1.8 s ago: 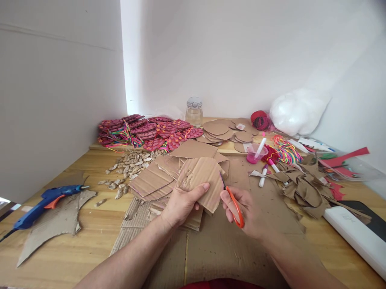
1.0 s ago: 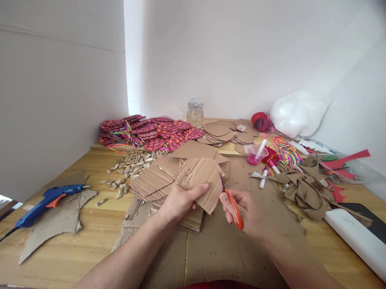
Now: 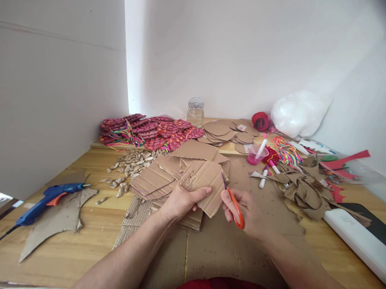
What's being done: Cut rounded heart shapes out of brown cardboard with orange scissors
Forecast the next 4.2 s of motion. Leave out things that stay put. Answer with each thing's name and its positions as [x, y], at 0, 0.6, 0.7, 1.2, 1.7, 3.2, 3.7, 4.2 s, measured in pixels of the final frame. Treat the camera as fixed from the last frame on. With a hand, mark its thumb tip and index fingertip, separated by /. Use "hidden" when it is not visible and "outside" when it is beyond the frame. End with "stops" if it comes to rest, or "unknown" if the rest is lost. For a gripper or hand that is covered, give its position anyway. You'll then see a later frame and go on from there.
left hand: [213, 187]/[205, 184] [212, 187]/[206, 181] [212, 187]/[207, 181] [212, 189]/[208, 183] [212, 188]/[207, 183] [206, 181]/[202, 168] [215, 190]/[202, 199] [215, 191]/[209, 192]

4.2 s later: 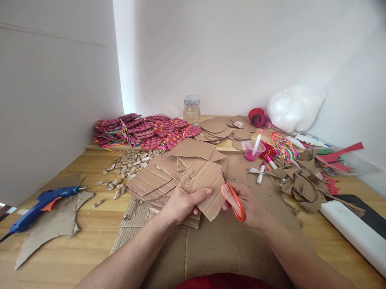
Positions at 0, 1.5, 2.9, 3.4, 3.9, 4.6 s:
orange scissors: [233, 198] [233, 198] [238, 180] [268, 166] [245, 181] [247, 182]
rounded brown cardboard piece: [203, 185] [205, 188] [194, 172] [200, 174] [211, 188] [207, 172]
left hand: [213, 189]/[207, 190] [214, 192]/[209, 193] [202, 176]/[197, 167] [208, 187]/[205, 182] [216, 199]/[213, 195] [202, 174]/[203, 174]
right hand: [221, 187]/[226, 205] [221, 187]/[228, 207] [228, 178]/[234, 184] [257, 160]/[255, 166] [227, 179]/[232, 189] [227, 181]/[226, 187]

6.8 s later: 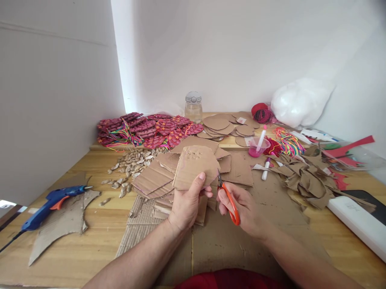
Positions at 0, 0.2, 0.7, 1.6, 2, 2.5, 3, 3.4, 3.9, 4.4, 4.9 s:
right hand: [219, 190]/[231, 205] [219, 189]/[232, 204] [218, 190]/[232, 204] [218, 191]/[226, 206] [216, 192]/[227, 205] [218, 191]/[227, 206] [222, 191]/[227, 206] [221, 190]/[224, 207] stops

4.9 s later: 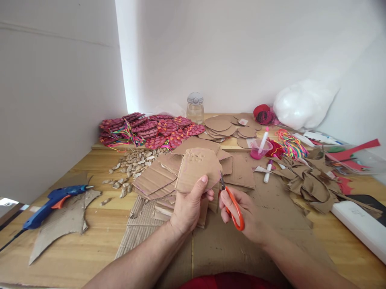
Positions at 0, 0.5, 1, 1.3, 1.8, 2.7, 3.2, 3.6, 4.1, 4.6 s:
left hand: [208, 175]/[206, 177] [209, 175]/[207, 178] [209, 176]/[207, 180] [210, 177]/[207, 179] [210, 176]/[207, 179] [210, 177]/[208, 180] [212, 179]/[210, 186] [212, 179]/[210, 185] [213, 179]/[212, 188] [210, 177]/[209, 183]

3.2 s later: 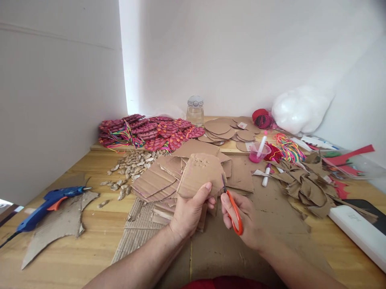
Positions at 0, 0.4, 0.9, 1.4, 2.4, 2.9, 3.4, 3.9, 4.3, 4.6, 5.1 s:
left hand: [212, 182]/[210, 189] [211, 182]/[210, 188] [212, 183]/[211, 191] [210, 181]/[209, 187] [216, 186]/[215, 194] [215, 186]/[217, 194] [216, 186]/[214, 190] [217, 186]/[215, 191] [217, 187]/[215, 196] stops
right hand: [223, 195]/[226, 215] [221, 196]/[228, 214] [223, 194]/[226, 214] [220, 195]/[226, 212] [225, 190]/[224, 208] [225, 191]/[228, 208] [222, 193]/[230, 208] [223, 194]/[232, 210] stops

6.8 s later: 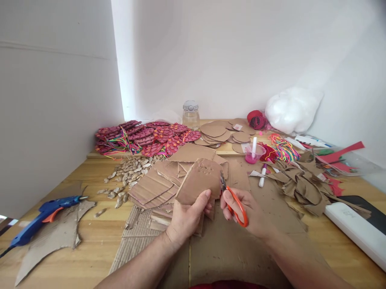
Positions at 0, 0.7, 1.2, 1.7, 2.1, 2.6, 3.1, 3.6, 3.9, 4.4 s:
left hand: [211, 188]/[209, 201] [205, 183]/[202, 191] [204, 184]/[203, 196] [209, 188]/[206, 195] [211, 188]/[208, 200] [212, 190]/[211, 197] [214, 191]/[212, 203] [215, 193]/[214, 207] [214, 192]/[213, 208] [214, 192]/[212, 204]
right hand: [224, 191]/[224, 209] [222, 193]/[223, 212] [222, 193]/[226, 216] [226, 189]/[225, 209] [218, 197]/[227, 213] [217, 196]/[226, 210] [221, 192]/[227, 211] [221, 193]/[231, 209] stops

